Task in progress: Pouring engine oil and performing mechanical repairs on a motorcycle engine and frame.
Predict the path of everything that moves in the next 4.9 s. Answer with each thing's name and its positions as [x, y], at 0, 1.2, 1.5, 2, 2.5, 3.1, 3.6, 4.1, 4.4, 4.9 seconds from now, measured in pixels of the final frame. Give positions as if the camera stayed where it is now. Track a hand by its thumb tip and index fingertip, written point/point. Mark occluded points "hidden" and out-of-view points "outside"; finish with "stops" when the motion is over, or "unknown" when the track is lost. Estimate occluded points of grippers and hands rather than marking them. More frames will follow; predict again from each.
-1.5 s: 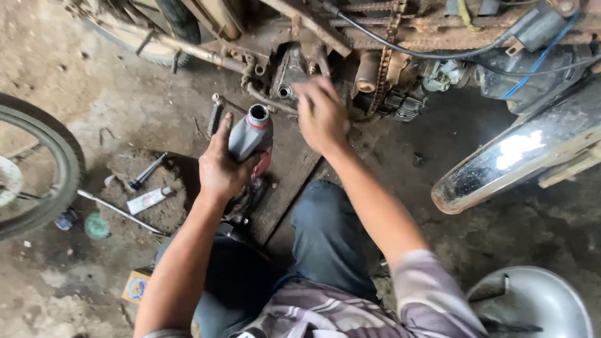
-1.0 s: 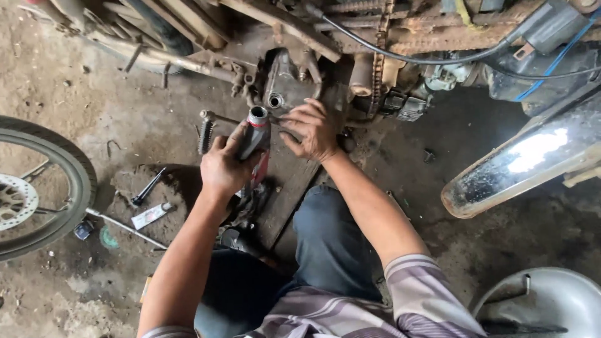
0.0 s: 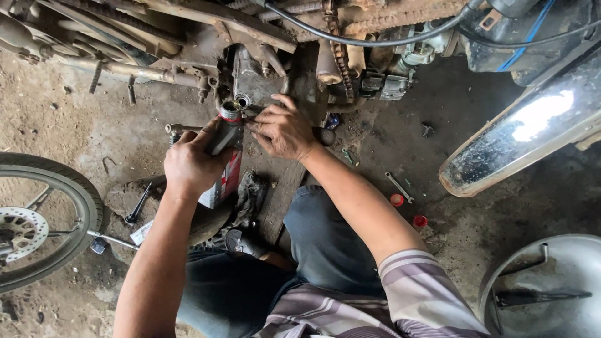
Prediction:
grey oil bottle with red label: [221, 160] [219, 164] [219, 165] [219, 167] [217, 168] [215, 170] stops

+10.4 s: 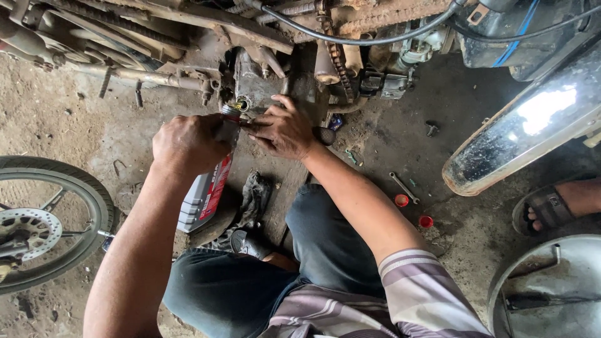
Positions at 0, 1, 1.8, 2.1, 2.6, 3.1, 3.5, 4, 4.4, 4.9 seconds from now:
grey oil bottle with red label: [207, 175] [206, 175] [205, 174] [206, 173] [205, 172] [204, 171] [203, 170] [204, 167] stops
left hand: [226, 144]/[223, 124] [226, 141]/[223, 126] [229, 139]/[224, 129] [231, 138]/[223, 129] [228, 136]/[222, 130] [229, 129]/[222, 124] [230, 128]/[225, 121] [238, 118]/[225, 119] [242, 113]/[228, 111] [237, 121]/[222, 112]

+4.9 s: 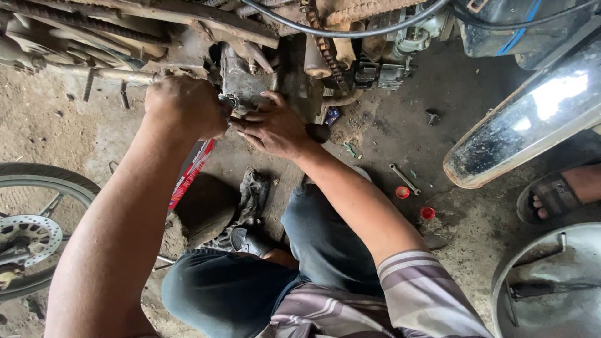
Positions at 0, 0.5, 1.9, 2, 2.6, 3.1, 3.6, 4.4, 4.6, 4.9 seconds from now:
grey oil bottle with red label: [190, 165] [132, 148] [170, 69] [164, 67] [167, 64] [184, 60] [200, 56] [212, 155] [210, 122] [77, 286]
left hand: [222, 120]/[207, 111] [208, 119]/[196, 112] [261, 82]/[255, 63] [259, 81]/[254, 67] [259, 87]/[252, 72] [269, 94]/[274, 59] [282, 92]/[286, 68] [209, 96]/[203, 81] [219, 148]/[153, 136] [84, 314]/[39, 317]
right hand: [237, 129]/[233, 123] [240, 134]/[234, 123] [379, 264]/[394, 233] [380, 262]/[396, 234] [374, 265]/[384, 235] [369, 267]/[380, 232] [371, 267]/[381, 232] [391, 248]/[397, 229] [401, 240]/[403, 221] [432, 235]/[428, 218]

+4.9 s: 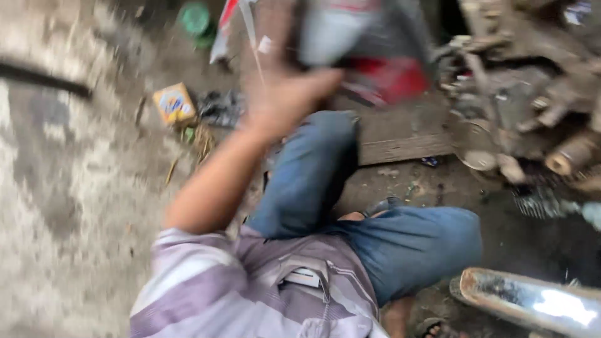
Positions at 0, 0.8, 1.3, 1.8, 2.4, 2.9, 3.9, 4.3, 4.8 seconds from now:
grey oil bottle with red label: [362, 49] [224, 144] stops
black oil dipstick cap: [315, 34] [315, 34] outside hidden hidden hidden [507, 100] [500, 97] [492, 94]
left hand: [336, 74]/[315, 17] [224, 65]/[214, 48] [309, 2]/outside [566, 76]/[558, 67] [522, 99]/[534, 100] [514, 89]/[518, 109] [509, 89]/[498, 90] [499, 94]/[490, 94] [472, 84]/[466, 84]
right hand: [436, 301]/[437, 289] [506, 292]/[501, 285] [474, 273]/[478, 272] [479, 269]/[482, 266] [490, 274]/[491, 271] stops

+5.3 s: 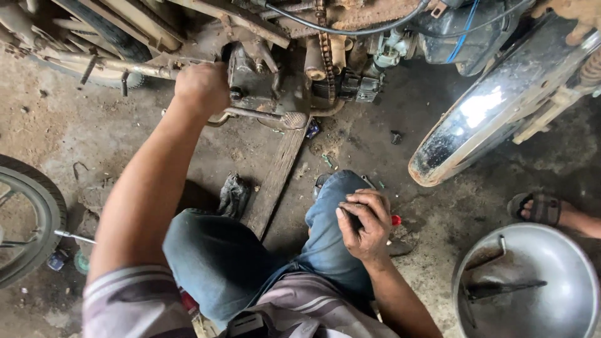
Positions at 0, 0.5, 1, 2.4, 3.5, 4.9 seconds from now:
left hand: [228, 91]/[229, 87] [217, 88]/[217, 87] [236, 77]/[222, 82] [246, 91]/[223, 92] [248, 83]/[249, 83] [236, 262]/[240, 237]
right hand: [339, 207]/[341, 206] [340, 207]/[342, 205] [340, 204]/[342, 204] [340, 205]/[341, 203] [340, 207]/[338, 205] [256, 85]/[266, 78]

